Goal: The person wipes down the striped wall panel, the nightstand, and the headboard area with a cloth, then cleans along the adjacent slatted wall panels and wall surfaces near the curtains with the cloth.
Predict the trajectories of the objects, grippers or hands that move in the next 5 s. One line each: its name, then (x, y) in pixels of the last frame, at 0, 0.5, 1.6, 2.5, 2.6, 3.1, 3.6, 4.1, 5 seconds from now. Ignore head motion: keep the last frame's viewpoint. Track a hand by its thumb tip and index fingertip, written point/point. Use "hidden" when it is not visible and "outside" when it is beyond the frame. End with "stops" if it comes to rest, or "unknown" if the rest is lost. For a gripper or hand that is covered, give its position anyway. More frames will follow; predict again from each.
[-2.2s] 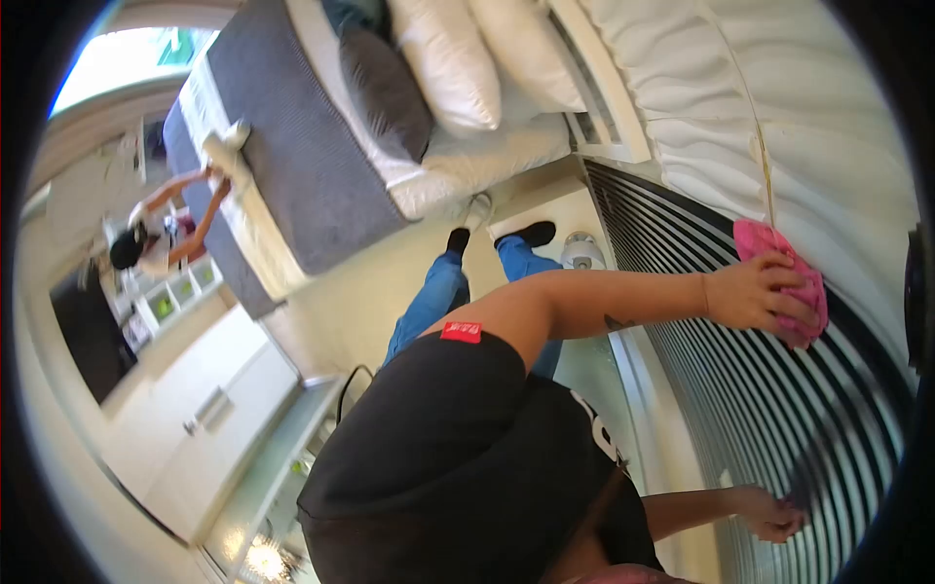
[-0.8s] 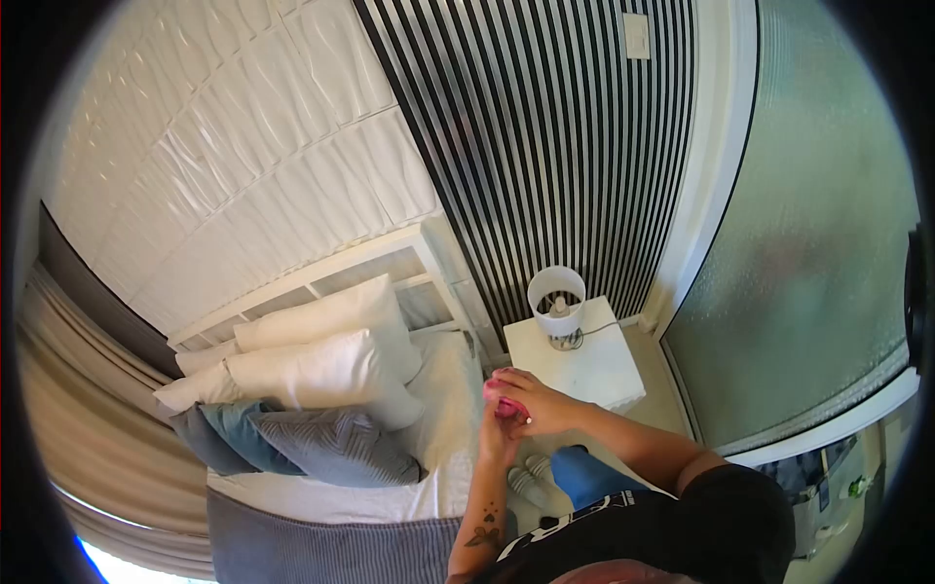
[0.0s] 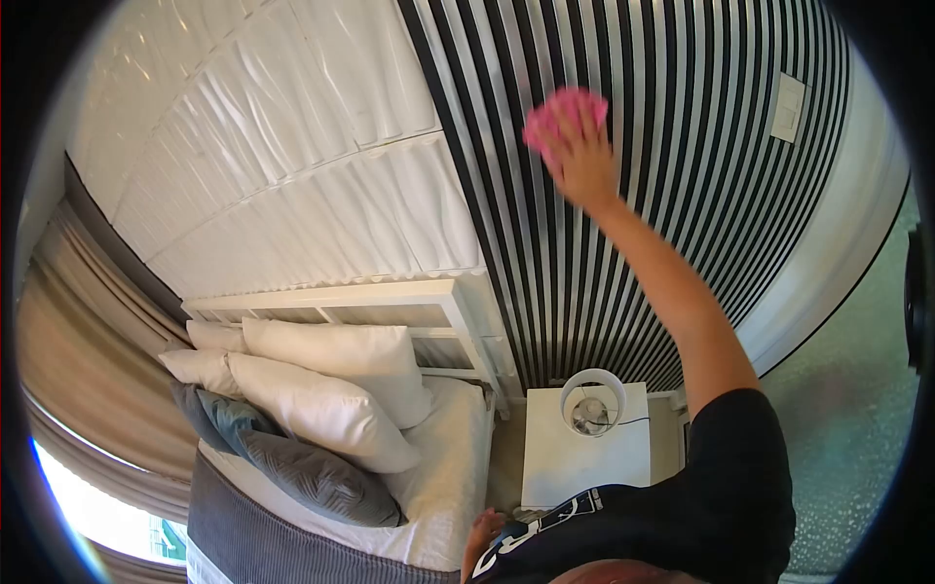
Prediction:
pink cleaning cloth: (565, 120) (475, 116) (454, 243) outside outside (600, 235) (624, 224) (647, 213) (701, 178)
left hand: (487, 509)/(494, 509) (456, 486)/(459, 481) (446, 456)/(455, 453) outside outside (615, 240)/(610, 214) unknown
right hand: (550, 153)/(535, 122) (492, 114)/(461, 86) (456, 242)/(449, 236) (749, 454)/(750, 442) (761, 465)/(761, 455) (757, 449)/(755, 444) (747, 446)/(745, 439) (742, 406)/(739, 401) (744, 412)/(741, 410)

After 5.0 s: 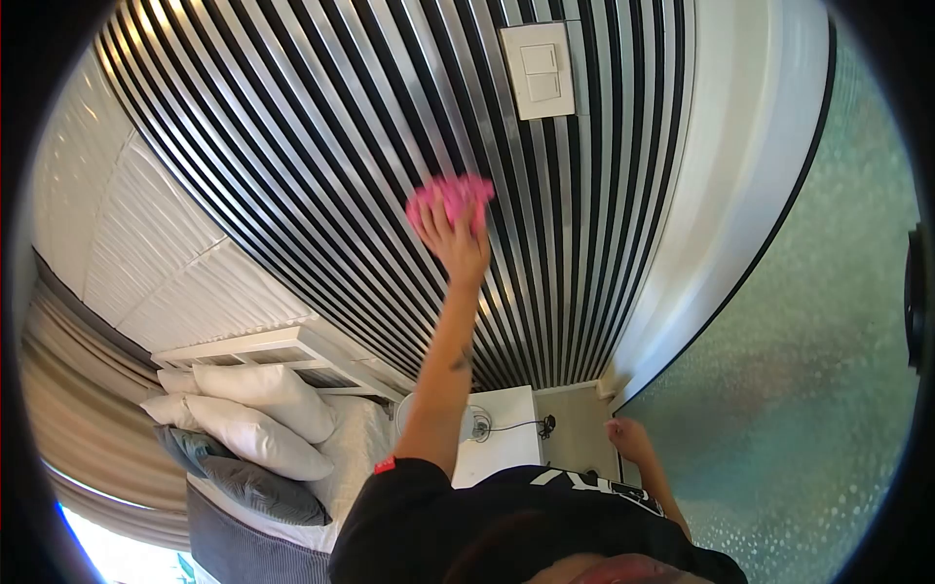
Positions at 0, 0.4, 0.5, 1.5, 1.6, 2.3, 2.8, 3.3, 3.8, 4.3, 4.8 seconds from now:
pink cleaning cloth: (450, 201) (438, 125) outside outside (602, 6) (581, 116) (592, 199) (594, 249) (608, 266) (619, 280) (602, 360)
left hand: (478, 215)/(470, 200) (446, 153)/(461, 131) outside outside outside (586, 141)/(593, 89) outside (601, 269)/(619, 242) outside (626, 299)/(640, 284) (608, 384)/(592, 336)
right hand: (610, 429)/(608, 426) (621, 417)/(618, 414) (622, 418)/(619, 415) (641, 422)/(636, 417) (640, 424)/(636, 419) (637, 429)/(634, 424) (632, 429)/(630, 424) (639, 421)/(636, 419) (639, 423)/(638, 420) (648, 415)/(645, 417) (608, 356)/(600, 341)

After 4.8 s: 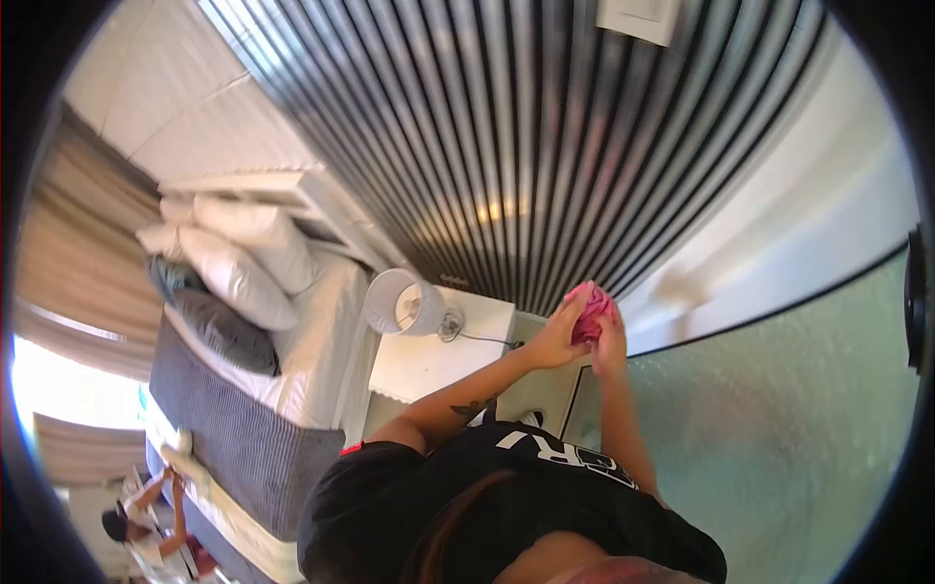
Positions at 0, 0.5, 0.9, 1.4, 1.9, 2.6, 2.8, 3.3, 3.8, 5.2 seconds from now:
pink cleaning cloth: (590, 312) (448, 13) (486, 186) (480, 313) (340, 310) (392, 228) (393, 230) (349, 207) (351, 211) (426, 261)
left hand: (585, 340)/(590, 284) (372, 318)/(356, 289) (334, 307)/(330, 286) (357, 339)/(358, 317) (338, 304)/(334, 289) (400, 241)/(408, 231) (400, 239)/(408, 231) (365, 197)/(360, 189) (366, 201)/(360, 191) (431, 269)/(436, 262)
right hand: (598, 311)/(596, 292) (445, 18)/outside (480, 196)/(477, 173) (493, 318)/(493, 301) (373, 359)/(378, 345) (486, 378)/(503, 377) (484, 376)/(501, 376) (483, 378)/(500, 379) (505, 410)/(518, 411) (531, 432)/(539, 435)

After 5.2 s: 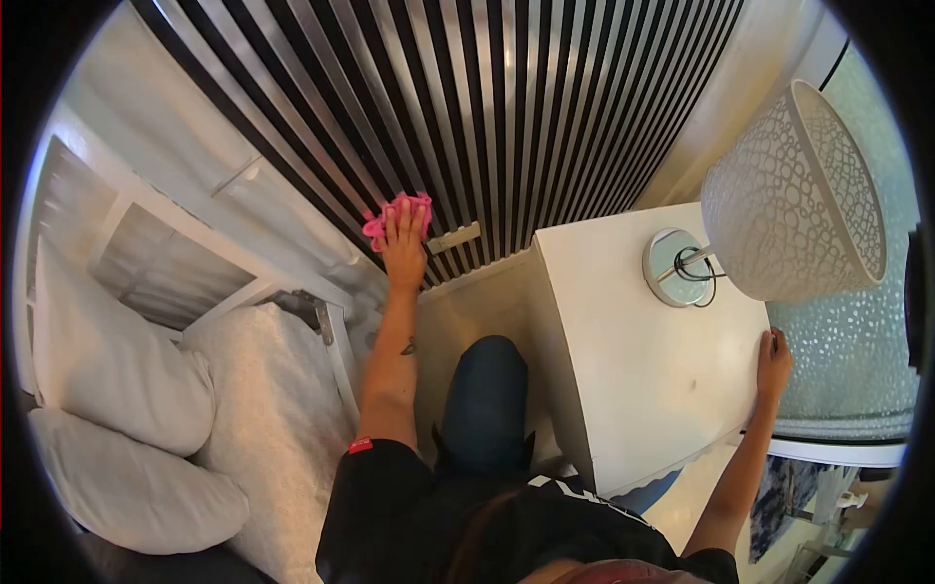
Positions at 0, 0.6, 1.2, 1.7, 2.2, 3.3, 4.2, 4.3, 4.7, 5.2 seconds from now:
pink cleaning cloth: (399, 220) (344, 147) (370, 131) (321, 51) (419, 227) (448, 213) (497, 158) (493, 154) (472, 75) (495, 195)
left hand: (414, 232)/(420, 205) (347, 161)/(342, 121) (373, 140)/(338, 100) (323, 58)/(305, 15) (412, 236)/(397, 206) (449, 229)/(469, 198) (509, 183)/(523, 170) (499, 179)/(515, 165) (492, 113)/(509, 98) (503, 200)/(516, 184)

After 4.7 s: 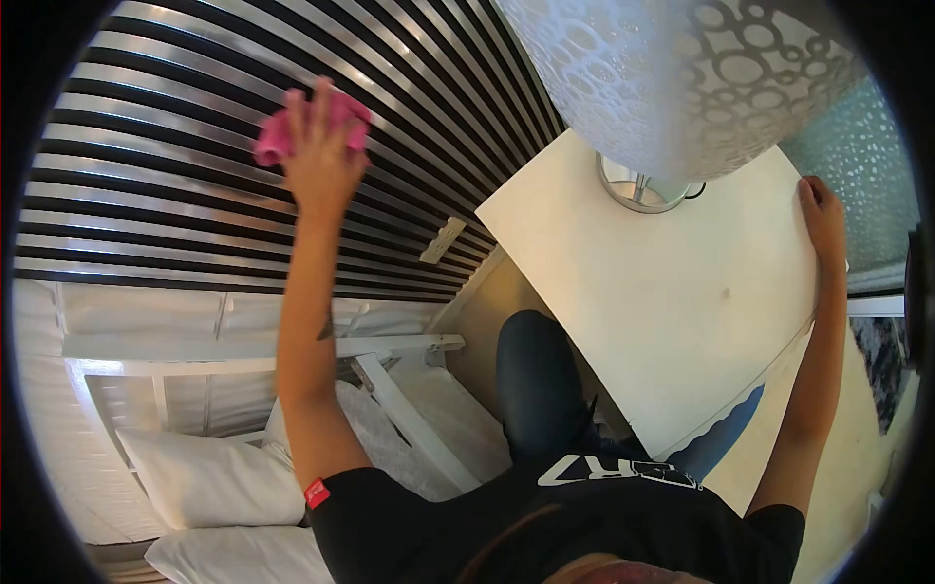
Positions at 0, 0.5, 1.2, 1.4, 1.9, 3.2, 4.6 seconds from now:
pink cleaning cloth: (313, 130) (434, 194) (440, 180) (457, 199) (334, 91) (457, 171) (375, 99)
left hand: (357, 143)/(356, 121) (444, 193)/(448, 171) (445, 183)/(441, 174) (470, 202)/(464, 194) (343, 96)/(335, 74) (480, 175)/(479, 160) (407, 75)/(402, 61)

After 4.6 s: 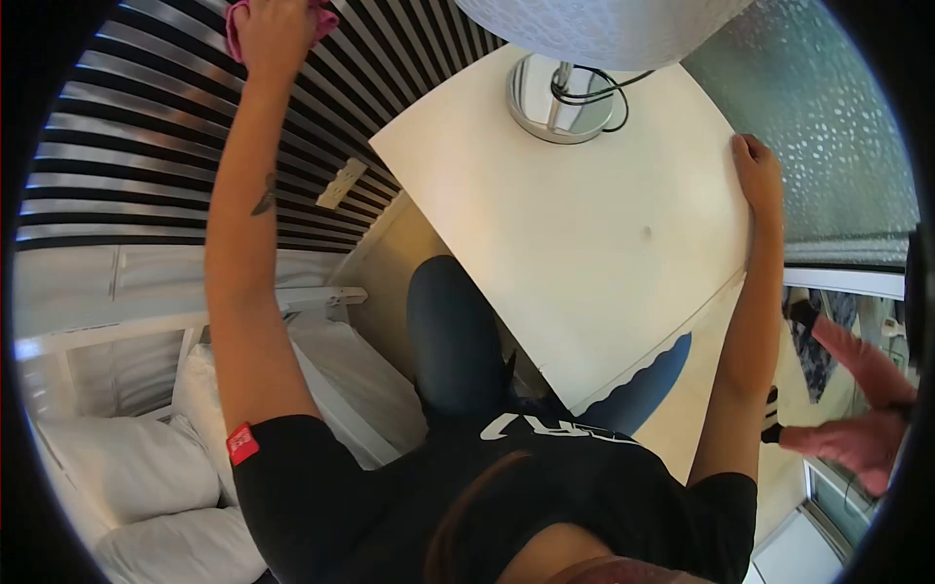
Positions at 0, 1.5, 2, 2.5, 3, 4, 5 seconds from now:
pink cleaning cloth: (280, 22) outside (400, 90) (405, 86) (410, 83) (320, 126) (352, 177)
left hand: outside outside (414, 95)/(410, 91) outside (430, 94)/(433, 84) (354, 126)/(316, 107) (358, 188)/(345, 161)

